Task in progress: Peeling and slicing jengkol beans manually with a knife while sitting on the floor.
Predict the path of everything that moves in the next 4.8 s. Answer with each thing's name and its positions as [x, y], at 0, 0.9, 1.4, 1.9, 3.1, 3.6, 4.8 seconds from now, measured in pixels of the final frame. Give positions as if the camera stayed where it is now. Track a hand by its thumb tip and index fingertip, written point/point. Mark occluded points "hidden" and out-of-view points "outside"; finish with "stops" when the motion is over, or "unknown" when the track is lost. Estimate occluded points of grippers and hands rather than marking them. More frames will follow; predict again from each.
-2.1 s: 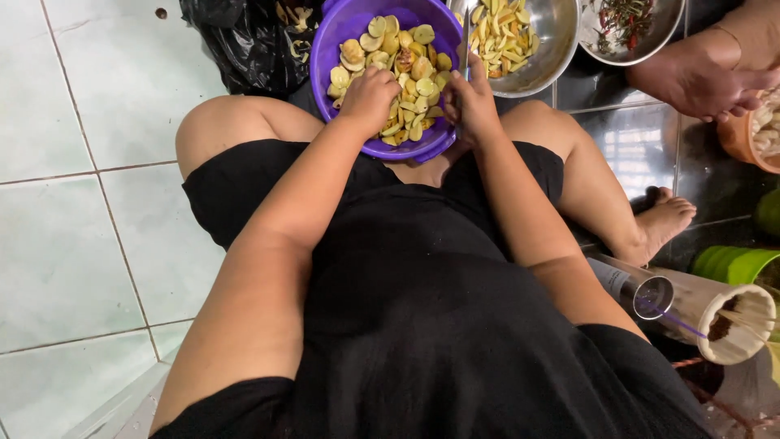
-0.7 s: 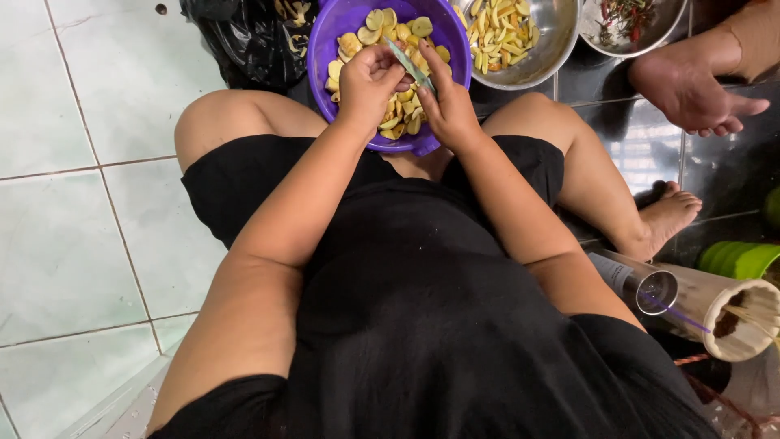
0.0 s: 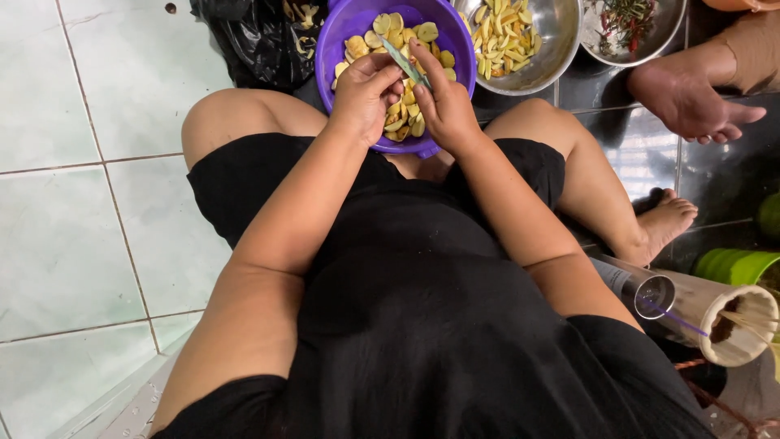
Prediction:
small knife with teal handle: [405, 65] [365, 43] outside outside hidden [451, 58] [418, 86]
yellow jengkol bean piece: [399, 73] [370, 60] [326, 48] [316, 34] hidden hidden hidden
yellow jengkol bean piece: hidden hidden hidden hidden hidden [406, 83] [421, 95]
scrap of jengkol peel: hidden [378, 49] outside hidden hidden hidden hidden
left hand: [397, 69]/[398, 58] [367, 63]/[363, 61] [322, 58]/[320, 50] [308, 43]/[314, 36] [382, 111]/[383, 112] [401, 94]/[404, 84] [403, 83]/[400, 81]
right hand: [418, 91]/[417, 46] [380, 68]/[374, 33] [342, 8]/outside outside [572, 31]/[575, 20] [452, 87]/[459, 49] [427, 103]/[416, 77]

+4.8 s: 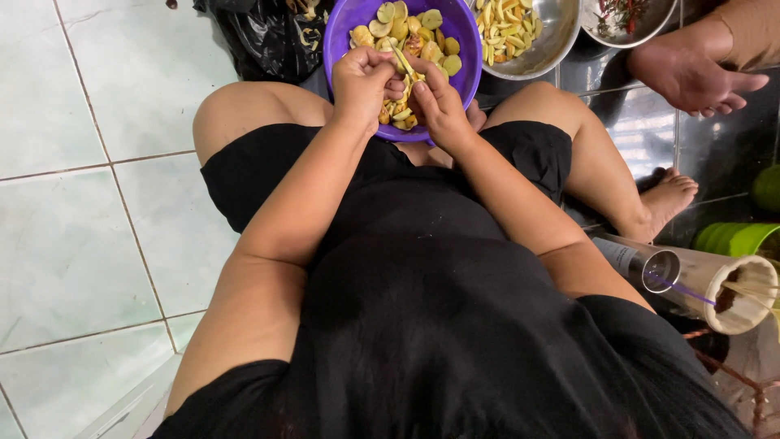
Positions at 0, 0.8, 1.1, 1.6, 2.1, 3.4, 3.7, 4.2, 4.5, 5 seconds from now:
small knife with teal handle: [407, 67] [409, 63] [409, 60] [414, 65] [420, 51] [473, 45] [424, 47] stops
left hand: [392, 64]/[389, 62] [392, 66]/[399, 68] [398, 67]/[410, 69] [404, 68]/[416, 70] [407, 77]/[398, 92] [405, 64]/[408, 58] [412, 41]/[415, 35] [406, 39]/[407, 38] [409, 41]/[409, 41] [405, 43]/[414, 44]
right hand: [417, 85]/[405, 58] [416, 83]/[406, 49] [419, 83]/[411, 56] [421, 84]/[414, 49] [429, 77]/[423, 52] [480, 45]/[465, 29] [437, 65]/[427, 35] [431, 69]/[421, 37] [430, 65]/[422, 39] [426, 67]/[423, 31]

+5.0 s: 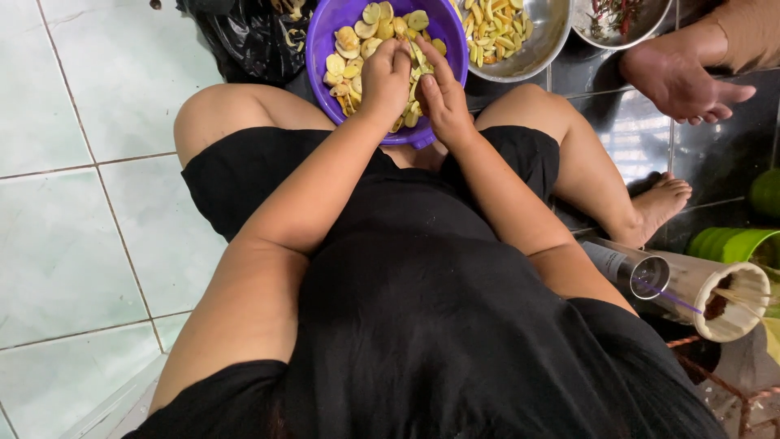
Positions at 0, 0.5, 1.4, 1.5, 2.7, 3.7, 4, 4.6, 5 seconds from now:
small knife with teal handle: [418, 59] [415, 59] [414, 60] [418, 59] [497, 51] [500, 55] [489, 46] [409, 69] [406, 73]
left hand: [404, 53]/[412, 53] [402, 55]/[413, 58] [401, 59]/[407, 62] [401, 56]/[407, 60] [461, 38]/[459, 59] [397, 104]/[399, 98] [399, 105]/[404, 93] [396, 54]/[397, 50] [394, 55]/[394, 59]
right hand: [425, 77]/[421, 40] [422, 77]/[418, 45] [419, 78]/[416, 43] [422, 76]/[417, 43] [517, 49]/[485, 73] [517, 45]/[500, 27] [491, 52]/[478, 38] [422, 90]/[419, 53] [418, 91]/[414, 53]

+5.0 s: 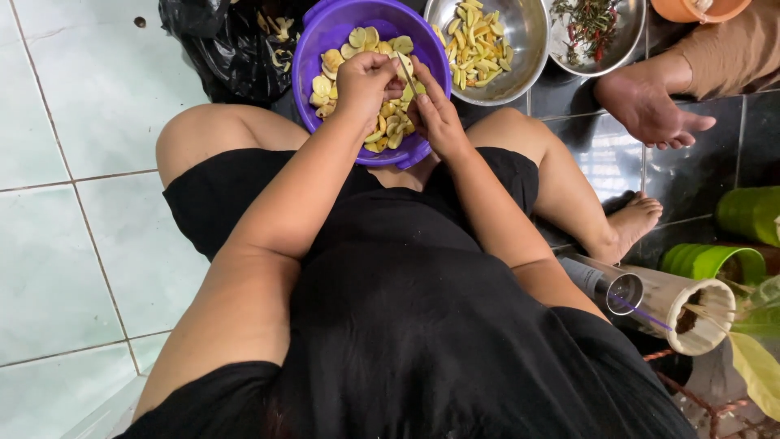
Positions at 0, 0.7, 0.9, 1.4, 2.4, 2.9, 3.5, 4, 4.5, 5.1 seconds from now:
small knife with teal handle: [408, 78] [408, 74] [409, 72] [405, 77] [402, 74] [407, 74] [453, 64] [525, 66] [504, 64] [418, 85]
yellow jengkol bean piece: [412, 88] [412, 81] [413, 79] [408, 81] [401, 75] [406, 75] [431, 66] hidden hidden hidden
left hand: [397, 61]/[397, 65] [394, 61]/[394, 69] [396, 60]/[393, 70] [389, 68]/[399, 71] [387, 73]/[394, 66] [397, 73]/[402, 76] [424, 54]/[427, 69] [407, 118]/[401, 111] [395, 127]/[395, 131] [407, 80]/[404, 75]
right hand: [419, 95]/[416, 60] [417, 92]/[412, 61] [417, 88]/[412, 60] [412, 94]/[412, 60] [411, 99]/[409, 57] [414, 89]/[409, 57] [459, 67]/[458, 46] [552, 39]/[535, 34] [522, 45]/[507, 37] [427, 103]/[421, 72]

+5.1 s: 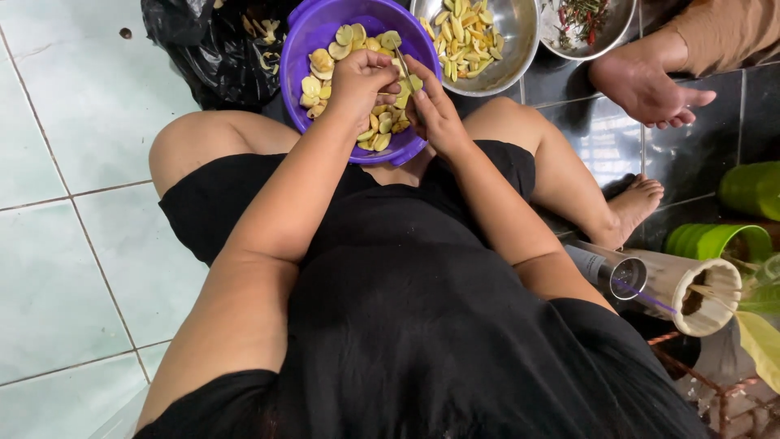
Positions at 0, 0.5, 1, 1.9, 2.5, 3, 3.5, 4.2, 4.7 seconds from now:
small knife with teal handle: [406, 73] [403, 74] [403, 73] [404, 79] [477, 44] [508, 38] [482, 40] [368, 89] [366, 90]
left hand: [395, 69]/[391, 64] [393, 65]/[390, 68] [392, 70]/[388, 69] [393, 78]/[395, 75] [445, 31]/[441, 18] [341, 78]/[336, 67] [361, 109]/[360, 107] [358, 91]/[354, 89] [360, 92]/[356, 94]
right hand: [416, 91]/[408, 59] [414, 93]/[406, 64] [412, 90]/[406, 65] [412, 95]/[408, 68] [500, 20]/[470, 43] [537, 22]/[501, 14] [504, 14]/[476, 8] [381, 107]/[371, 77] [378, 105]/[366, 80]

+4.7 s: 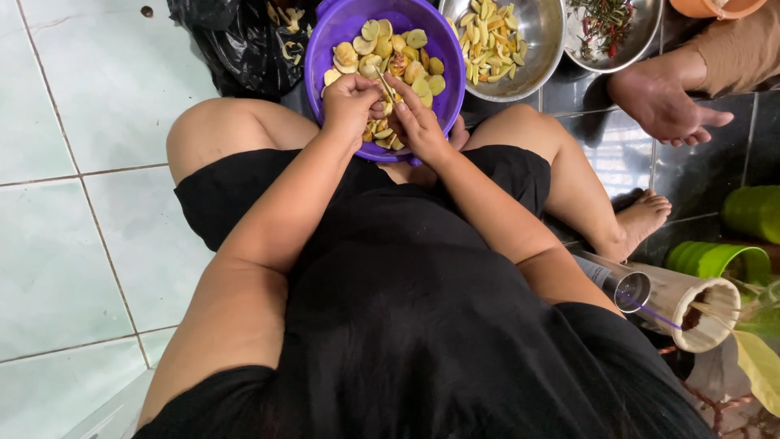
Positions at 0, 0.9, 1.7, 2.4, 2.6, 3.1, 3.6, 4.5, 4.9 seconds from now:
small knife with teal handle: [386, 87] [388, 86] [391, 86] [394, 83] [395, 79] [390, 83] [414, 82] [479, 60] [501, 52]
left hand: [379, 87]/[375, 89] [381, 93]/[380, 89] [382, 86]/[386, 82] [389, 94]/[396, 93] [391, 97]/[399, 92] [385, 97]/[397, 106] [404, 95]/[398, 108] [342, 82]/[350, 68] [355, 122]/[354, 103]
right hand: [399, 103]/[387, 76] [399, 103]/[388, 82] [399, 98]/[396, 69] [403, 103]/[396, 81] [404, 101]/[399, 81] [404, 98]/[391, 86] [428, 86]/[411, 86] [515, 31]/[512, 34] [492, 47]/[505, 32]

